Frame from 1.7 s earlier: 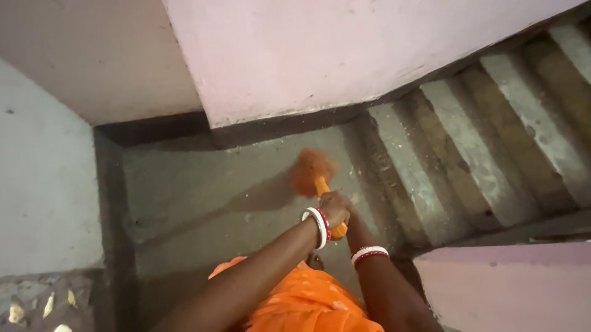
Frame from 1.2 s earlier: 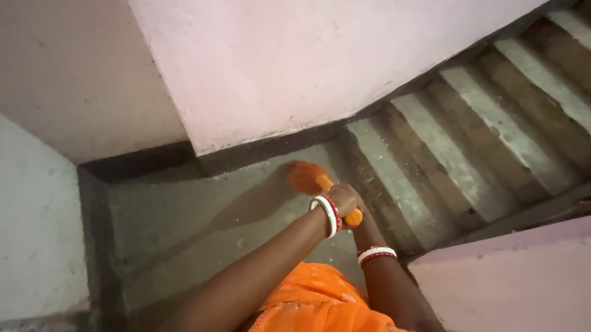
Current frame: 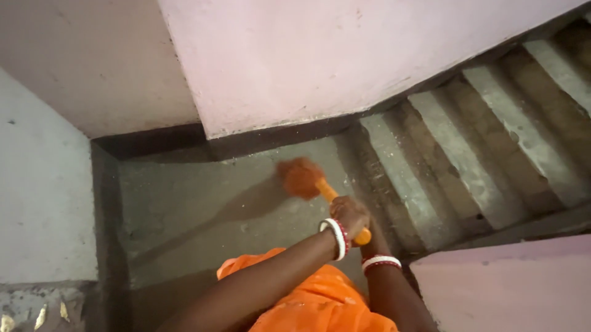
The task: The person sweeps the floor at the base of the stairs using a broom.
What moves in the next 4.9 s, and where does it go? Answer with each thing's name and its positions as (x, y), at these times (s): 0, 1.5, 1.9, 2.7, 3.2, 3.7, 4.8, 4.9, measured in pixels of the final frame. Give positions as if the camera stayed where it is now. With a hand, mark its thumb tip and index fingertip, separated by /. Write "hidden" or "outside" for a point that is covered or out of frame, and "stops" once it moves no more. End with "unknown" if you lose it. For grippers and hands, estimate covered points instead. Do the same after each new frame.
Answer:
orange broom: (321, 185) (349, 168) (356, 182) (349, 157) (364, 176) (350, 161) (348, 132) (346, 137)
left hand: (368, 223)/(363, 215) (378, 212)/(360, 200) (370, 209)/(365, 198) (361, 209)/(347, 186) (363, 207)/(362, 194) (358, 201)/(353, 191) (352, 184)/(343, 172) (353, 181)/(343, 171)
right hand: (346, 225)/(347, 220) (350, 198)/(349, 196) (349, 190)/(349, 191) (339, 185)/(340, 183) (348, 196)/(348, 189) (339, 182)/(337, 183) (338, 162)/(337, 165) (335, 165)/(334, 169)

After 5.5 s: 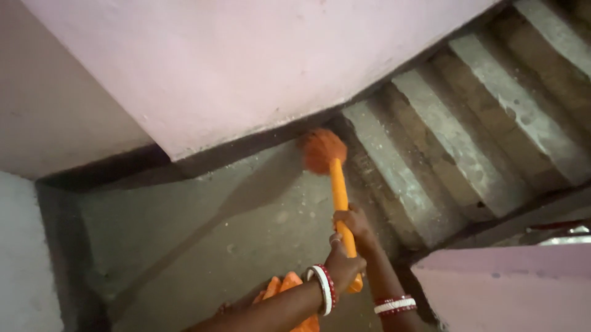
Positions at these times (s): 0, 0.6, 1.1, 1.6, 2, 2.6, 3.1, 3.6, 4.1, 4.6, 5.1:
orange broom: (336, 171) (337, 195) (333, 203) (349, 187) (327, 202) (331, 186) (334, 191) (332, 186) (340, 178) (331, 187) (337, 176)
left hand: (360, 265)/(338, 234) (345, 241)/(344, 230) (366, 264)/(353, 247) (361, 271)/(342, 243) (342, 260)/(333, 239) (360, 281)/(336, 252) (339, 254)/(328, 237) (353, 264)/(329, 245) (334, 257)/(325, 236) (339, 258)/(325, 240) (338, 273)/(322, 246)
right hand: (339, 219)/(337, 223) (327, 213)/(326, 215) (335, 236)/(336, 237) (341, 230)/(342, 227) (321, 230)/(322, 233) (332, 235)/(333, 231) (325, 223)/(326, 222) (329, 228)/(331, 225) (324, 218)/(328, 214) (325, 231)/(323, 228) (325, 226)/(329, 219)

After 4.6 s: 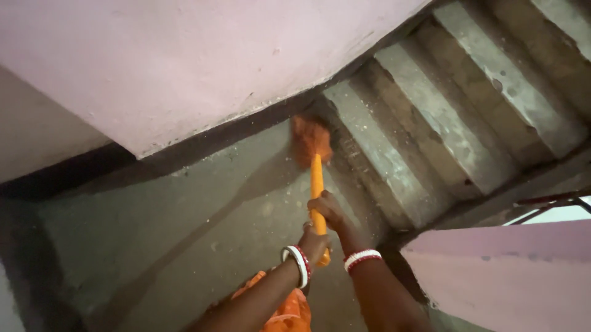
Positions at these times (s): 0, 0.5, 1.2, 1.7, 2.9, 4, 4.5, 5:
orange broom: (317, 165) (322, 153) (312, 163) (321, 157) (306, 164) (292, 172) (318, 165) (309, 169)
left hand: (329, 243)/(314, 223) (328, 258)/(310, 230) (328, 241)/(315, 224) (332, 274)/(311, 238) (336, 260)/(311, 238) (331, 245)/(313, 228) (351, 259)/(323, 240) (320, 237)/(308, 226)
right hand: (314, 213)/(311, 209) (312, 208)/(317, 201) (309, 208)/(309, 204) (314, 215)/(317, 208) (307, 212)/(309, 208) (299, 213)/(299, 202) (320, 215)/(322, 208) (303, 204)/(307, 200)

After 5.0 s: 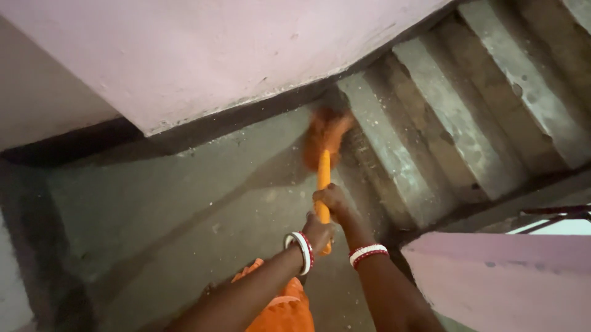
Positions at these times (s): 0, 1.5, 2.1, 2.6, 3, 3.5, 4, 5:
orange broom: (324, 160) (332, 175) (296, 194) (351, 196) (328, 223) (330, 206) (353, 197) (322, 197)
left hand: (331, 230)/(318, 218) (350, 239)/(348, 229) (358, 262)/(345, 246) (387, 279)/(377, 258) (357, 273)/(360, 263) (393, 265)/(394, 255) (375, 255)/(379, 251) (377, 261)/(370, 240)
right hand: (315, 196)/(319, 192) (321, 206)/(325, 205) (318, 235)/(319, 231) (356, 230)/(359, 225) (332, 233)/(341, 229) (363, 230)/(373, 225) (355, 223)/(366, 219) (339, 236)/(343, 229)

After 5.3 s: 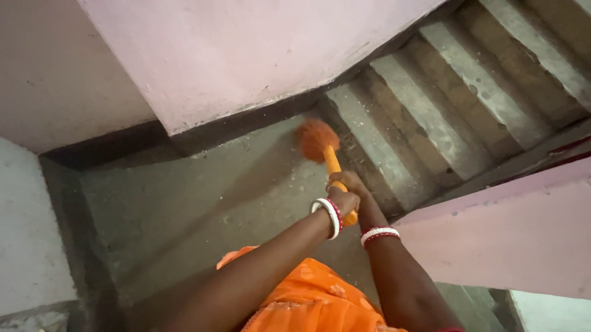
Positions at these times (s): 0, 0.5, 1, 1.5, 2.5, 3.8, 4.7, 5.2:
orange broom: (330, 155) (316, 186) (302, 159) (327, 163) (307, 174) (316, 201) (359, 256) (330, 225)
left hand: (356, 202)/(343, 190) (336, 210)/(335, 201) (340, 204)/(321, 193) (338, 204)/(331, 194) (332, 240)/(313, 221) (335, 256)/(322, 237) (362, 290)/(362, 288) (334, 264)/(329, 255)
right hand: (336, 192)/(338, 189) (317, 200)/(323, 194) (311, 189)/(313, 192) (321, 184)/(322, 186) (310, 210)/(309, 213) (309, 231)/(308, 231) (345, 264)/(341, 263) (317, 242)/(315, 239)

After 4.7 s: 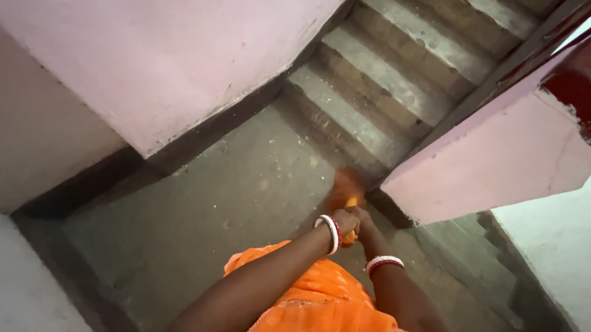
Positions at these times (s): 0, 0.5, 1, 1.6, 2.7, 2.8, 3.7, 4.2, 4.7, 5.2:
orange broom: (351, 200) (318, 180) (293, 144) (337, 149) (325, 146) (328, 143) (321, 163) (310, 137) (338, 142) (308, 147)
left hand: (360, 226)/(359, 226) (328, 211)/(323, 206) (334, 192)/(317, 185) (346, 176)/(344, 167) (366, 160)/(364, 160) (369, 161)/(367, 161) (345, 188)/(345, 187) (364, 173)/(359, 168) (361, 179)/(363, 180) (350, 183)/(347, 178)
right hand: (341, 212)/(337, 212) (310, 199)/(309, 198) (305, 184)/(303, 182) (327, 173)/(325, 168) (351, 179)/(350, 171) (351, 177)/(351, 170) (329, 184)/(335, 184) (340, 182)/(345, 188) (349, 183)/(355, 170) (325, 178)/(327, 177)

